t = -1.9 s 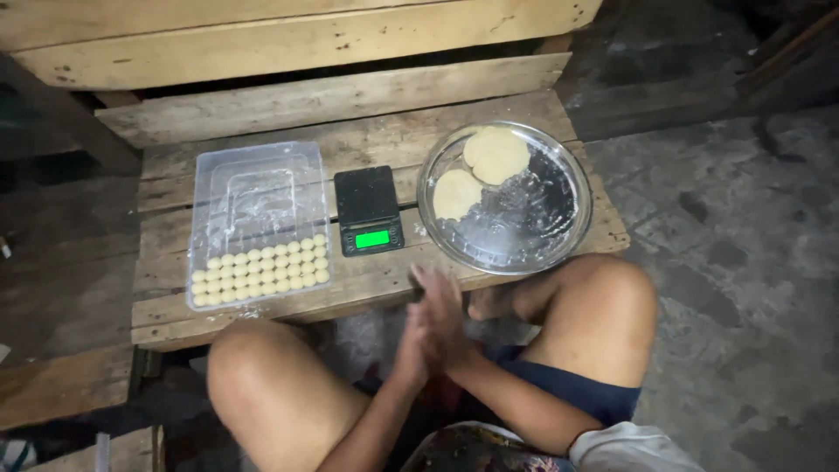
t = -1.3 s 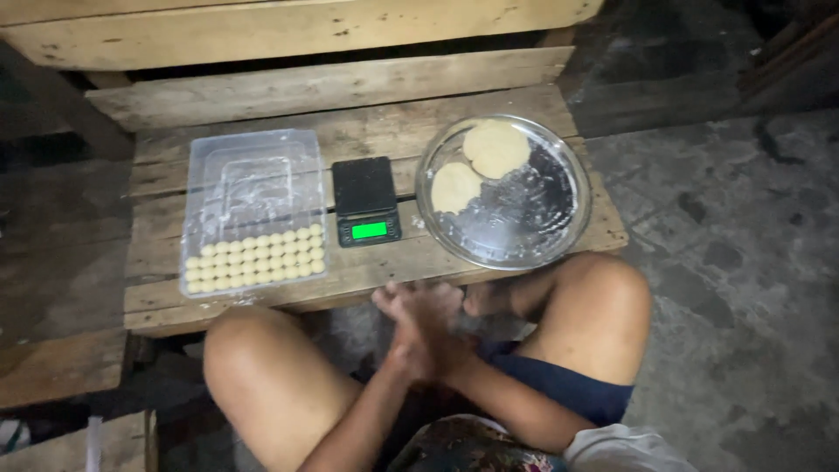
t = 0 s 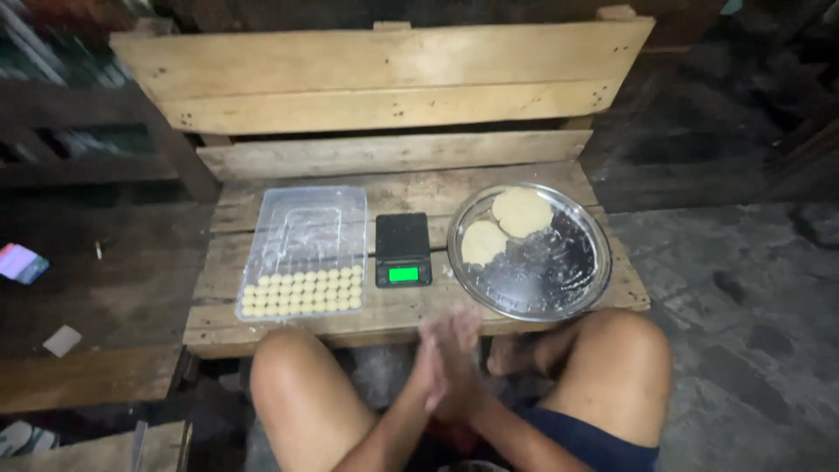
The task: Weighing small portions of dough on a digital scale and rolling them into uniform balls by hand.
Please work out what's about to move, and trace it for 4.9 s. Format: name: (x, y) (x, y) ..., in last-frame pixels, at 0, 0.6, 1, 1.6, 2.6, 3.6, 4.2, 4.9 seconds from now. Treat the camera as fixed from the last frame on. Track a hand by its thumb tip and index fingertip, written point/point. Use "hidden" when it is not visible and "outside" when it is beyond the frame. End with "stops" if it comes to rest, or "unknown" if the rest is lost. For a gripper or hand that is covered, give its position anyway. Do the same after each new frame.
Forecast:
small round dough ball: hidden hidden hidden hidden (226, 264) hidden (247, 277) (247, 277)
left hand: (448, 361)/(449, 320) (461, 340)/(473, 319) (464, 344)/(459, 324) (446, 337)/(456, 328) (244, 269)/(236, 274) (268, 273)/(250, 265) (330, 286)/(308, 272) (459, 346)/(468, 313)
right hand: (434, 362)/(445, 324) (436, 370)/(443, 321) (445, 343)/(458, 293) (422, 391)/(419, 333) (450, 311)/(462, 277) (446, 308)/(458, 277) (498, 286)/(508, 259) (473, 264)/(474, 255)

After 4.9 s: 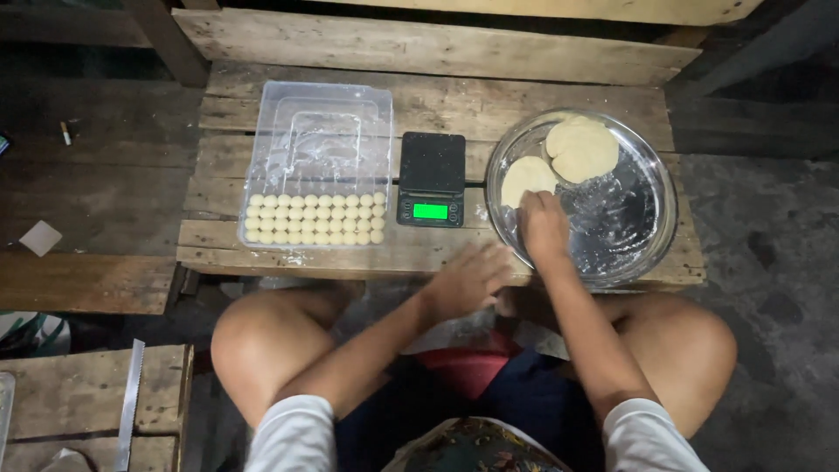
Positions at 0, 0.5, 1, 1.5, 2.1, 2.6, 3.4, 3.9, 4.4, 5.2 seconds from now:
small ragged piece of dough: hidden hidden hidden hidden hidden hidden hidden (569, 206) (599, 177) (461, 208)
left hand: (493, 300)/(511, 268) (532, 286)/(536, 260) (541, 279)/(530, 244) (546, 274)/(531, 236) (549, 277)/(530, 234) (550, 279)/(530, 240) (549, 278)/(529, 239) (545, 273)/(531, 234) (472, 302)/(481, 280) (467, 214)/(465, 212)
right hand: (523, 208)/(526, 197) (522, 206)/(526, 195) (526, 212)/(527, 190) (529, 221)/(533, 205) (524, 220)/(526, 202) (524, 217)/(520, 213) (520, 209)/(519, 205) (554, 208)/(550, 200) (598, 175)/(612, 151) (504, 210)/(503, 177)

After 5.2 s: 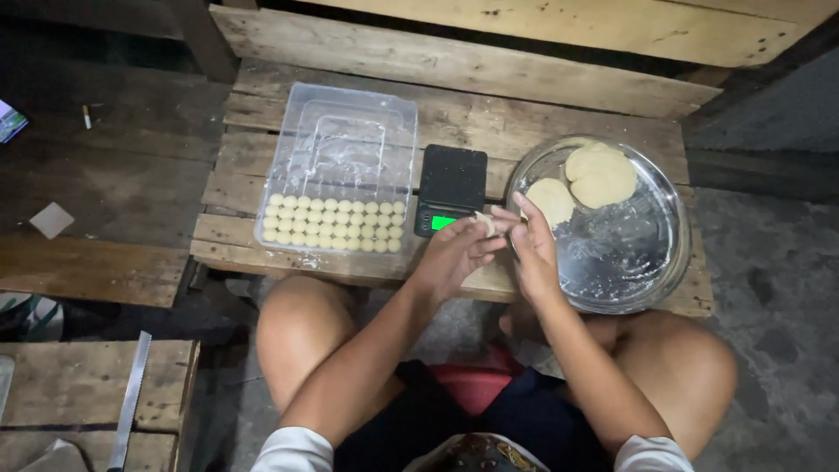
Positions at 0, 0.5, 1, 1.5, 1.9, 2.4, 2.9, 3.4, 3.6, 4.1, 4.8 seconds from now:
small ragged piece of dough: (486, 224) (487, 233) (483, 198) (449, 183) stops
tiny pinch of dough: hidden hidden hidden hidden hidden hidden (559, 224) (570, 226) (577, 219) (482, 185) hidden
left hand: (481, 228)/(478, 227) (492, 242)/(487, 232) (461, 217)/(434, 181) (436, 200)/(416, 166) (437, 205)/(421, 169) (447, 206)/(446, 182) (432, 197)/(432, 175) (431, 195)/(431, 175) (429, 195)/(429, 174) (424, 197)/(424, 176) (419, 199)/(417, 179)
right hand: (520, 228)/(519, 194) (493, 239)/(491, 235) (489, 201)/(487, 202) (459, 181)/(462, 182) (496, 176)/(499, 177) (544, 237)/(552, 230) (556, 230)/(559, 227) (564, 229)/(578, 214) (578, 220)/(599, 214) (489, 185)/(492, 175) (467, 180)/(472, 179)

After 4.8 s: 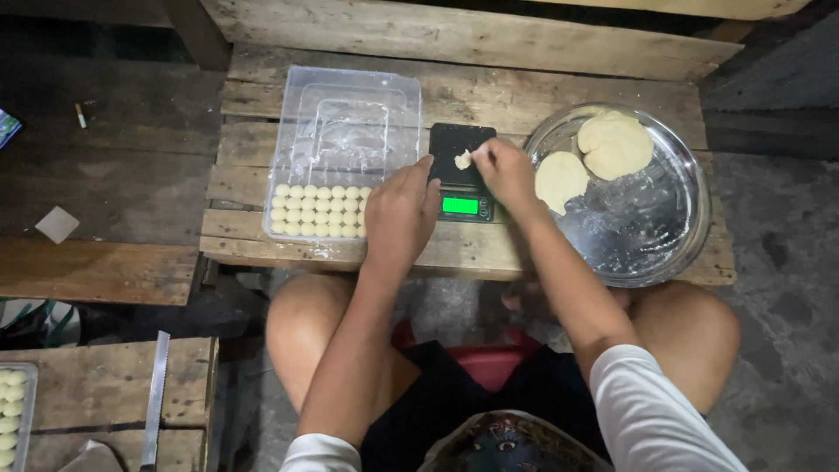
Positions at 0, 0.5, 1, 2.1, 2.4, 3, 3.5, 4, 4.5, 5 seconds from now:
left hand: (434, 182)/(431, 160) (442, 189)/(441, 166) (445, 190)/(444, 172) (443, 187)/(445, 168) (442, 190)/(445, 170) (447, 185)/(450, 167) (451, 192)/(452, 175) (451, 194)/(455, 175) (455, 196)/(459, 178) (455, 197)/(462, 181)
right hand: (478, 157)/(483, 156) (552, 221)/(568, 209) (564, 208)/(570, 207) (561, 201)/(575, 182) (494, 160)/(495, 143) (467, 158)/(473, 147) (487, 151)/(494, 139) (544, 228)/(564, 212) (555, 221)/(561, 217) (578, 218)/(573, 215)

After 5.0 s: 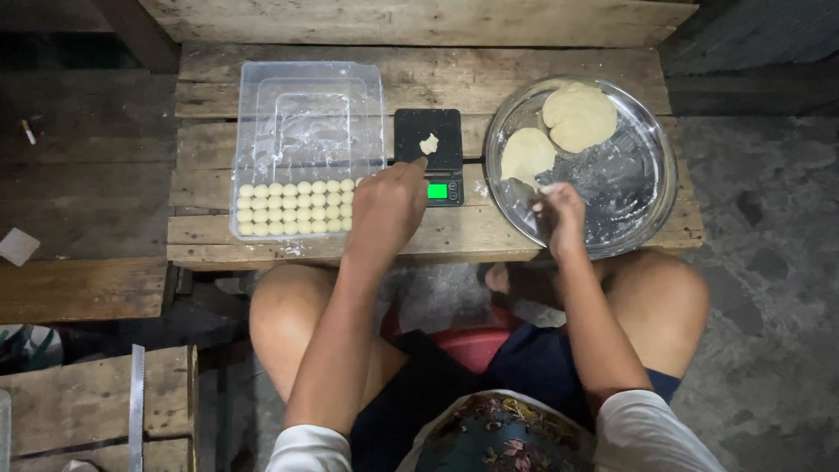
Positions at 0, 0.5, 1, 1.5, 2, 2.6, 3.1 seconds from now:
left hand: (420, 181)/(425, 164) (412, 180)/(415, 163) (395, 179)/(407, 159) (394, 176)/(402, 160) (387, 174)/(387, 153) (395, 174)/(398, 157) (400, 177)/(400, 160)
right hand: (551, 191)/(547, 189) (471, 179)/(473, 151) (433, 142)/(441, 140) (506, 171)/(514, 159) (526, 197)/(534, 189) (518, 204)/(525, 200) (523, 205)/(528, 202)

